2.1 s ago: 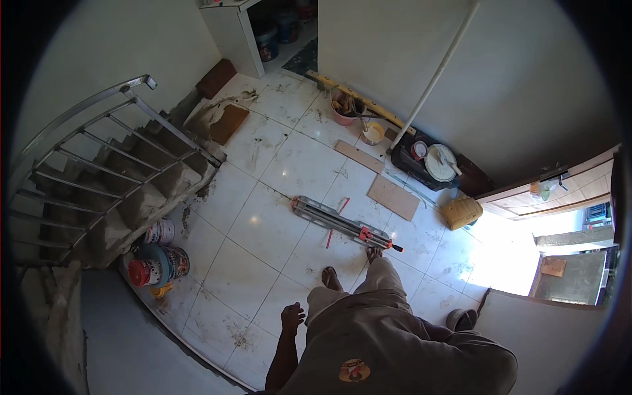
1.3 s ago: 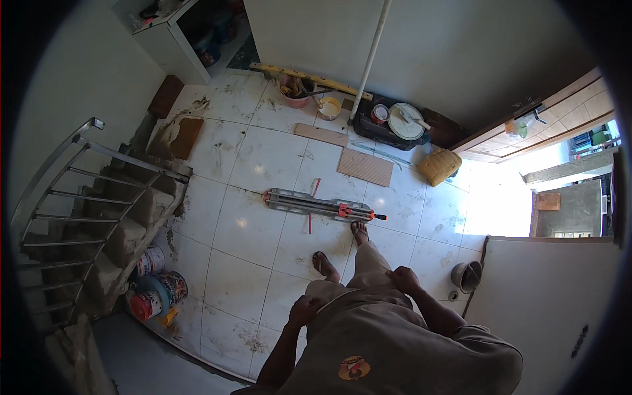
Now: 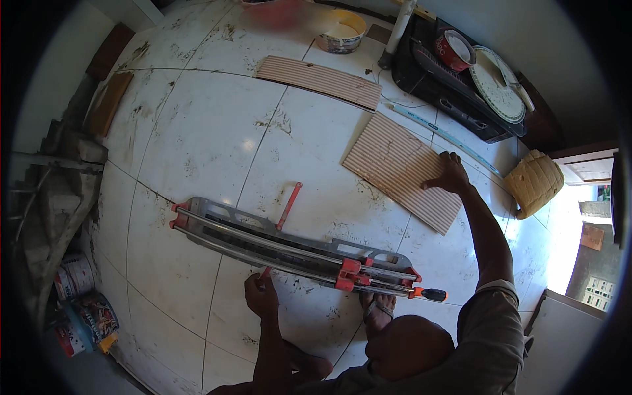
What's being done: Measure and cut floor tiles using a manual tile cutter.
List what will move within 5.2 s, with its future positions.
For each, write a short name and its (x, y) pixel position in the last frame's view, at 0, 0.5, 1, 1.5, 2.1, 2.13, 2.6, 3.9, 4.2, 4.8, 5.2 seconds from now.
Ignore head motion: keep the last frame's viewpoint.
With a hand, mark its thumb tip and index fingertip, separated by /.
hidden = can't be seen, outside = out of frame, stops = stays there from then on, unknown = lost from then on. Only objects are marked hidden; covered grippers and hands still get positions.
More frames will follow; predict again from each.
wide beige striped tile: (407, 171) (393, 185) (232, 273) (212, 271) (250, 308) (256, 307) (230, 301) (222, 315) (247, 339) (241, 319) (224, 311)
left hand: (265, 274)/(258, 274) (223, 253)/(221, 251) (215, 287)/(224, 263) (180, 308)/(195, 276) (217, 312)/(240, 294) (223, 308)/(247, 299) (207, 321)/(226, 293) (198, 313)/(204, 307) (227, 325)/(228, 321) (198, 365)/(204, 354) (195, 328)/(209, 312)
right hand: (425, 187)/(441, 156) (428, 158)/(437, 173) (273, 243)/(278, 203) (264, 325)/(236, 300) (187, 288)/(161, 262) (174, 270)/(153, 239) (241, 341)/(208, 330) (206, 277)/(228, 243) (261, 297)/(270, 290) (288, 279)/(291, 284) (287, 306)/(293, 304)

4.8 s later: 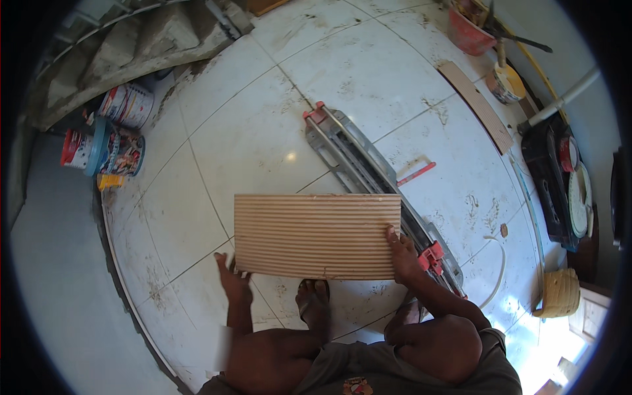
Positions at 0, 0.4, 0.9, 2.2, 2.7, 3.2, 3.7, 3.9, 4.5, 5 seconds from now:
wide beige striped tile: (317, 237) (302, 220) (342, 214) (374, 190) stops
left hand: (216, 254)/(225, 249) (246, 218)/(264, 215) (292, 195)/(303, 202) (345, 173)/(338, 180) stops
right hand: (390, 229)/(378, 238) (361, 254)/(357, 258) (445, 226)/(444, 224) (431, 223)/(440, 225) (432, 224)/(438, 226) (431, 220)/(435, 224) stops

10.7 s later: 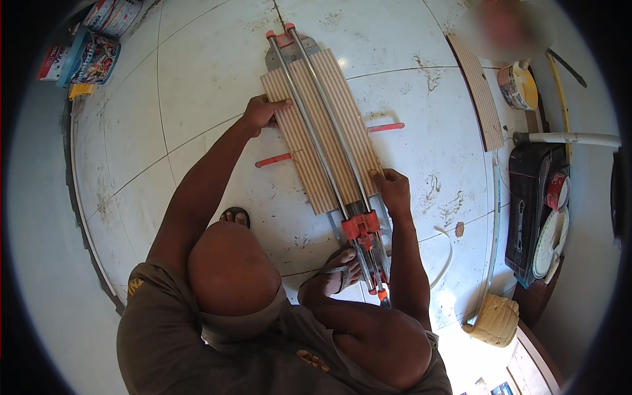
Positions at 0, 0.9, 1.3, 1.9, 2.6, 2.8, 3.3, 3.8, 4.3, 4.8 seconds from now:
right hand: (374, 172)/(376, 178) (373, 172)/(375, 177) (373, 172)/(374, 177) (373, 173)/(375, 177) (374, 171)/(376, 176) (374, 170)/(377, 177) (374, 170)/(377, 177) (374, 171)/(378, 179) (375, 170)/(378, 178) (395, 177)/(390, 178)

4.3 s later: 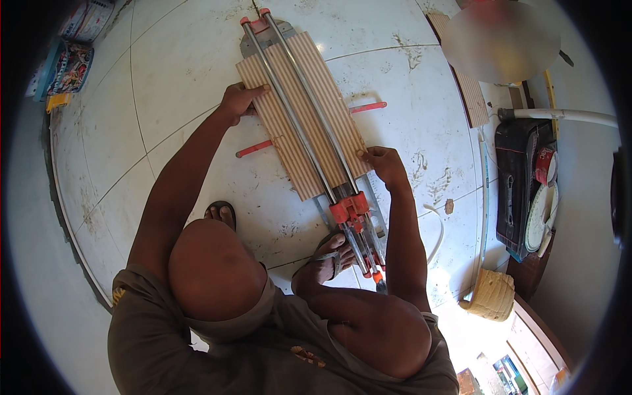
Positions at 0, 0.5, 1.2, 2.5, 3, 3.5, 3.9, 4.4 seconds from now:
right hand: (360, 151)/(363, 159) (381, 158)/(376, 158) (369, 169)/(369, 163) stops

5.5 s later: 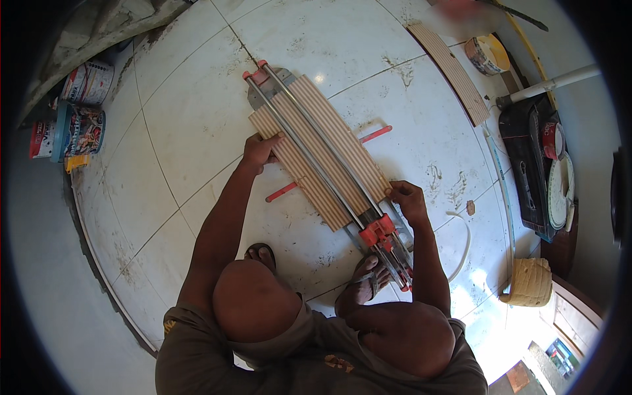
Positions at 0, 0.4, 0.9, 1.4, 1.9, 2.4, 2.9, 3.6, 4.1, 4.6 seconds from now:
tile cutter's red sliding carriage with handle: (378, 231) (378, 231) (378, 231) (378, 231) (368, 228) (353, 209) (360, 206) (287, 95) (270, 76) (270, 76)
right hand: (388, 190)/(387, 187) (387, 190)/(386, 187) (388, 191)/(387, 187) (426, 269)/(425, 268) (373, 323)/(364, 307) (371, 333)/(362, 317) (399, 308)/(394, 299) (334, 160)/(346, 165) (308, 127)/(325, 139) (307, 144)/(321, 142)

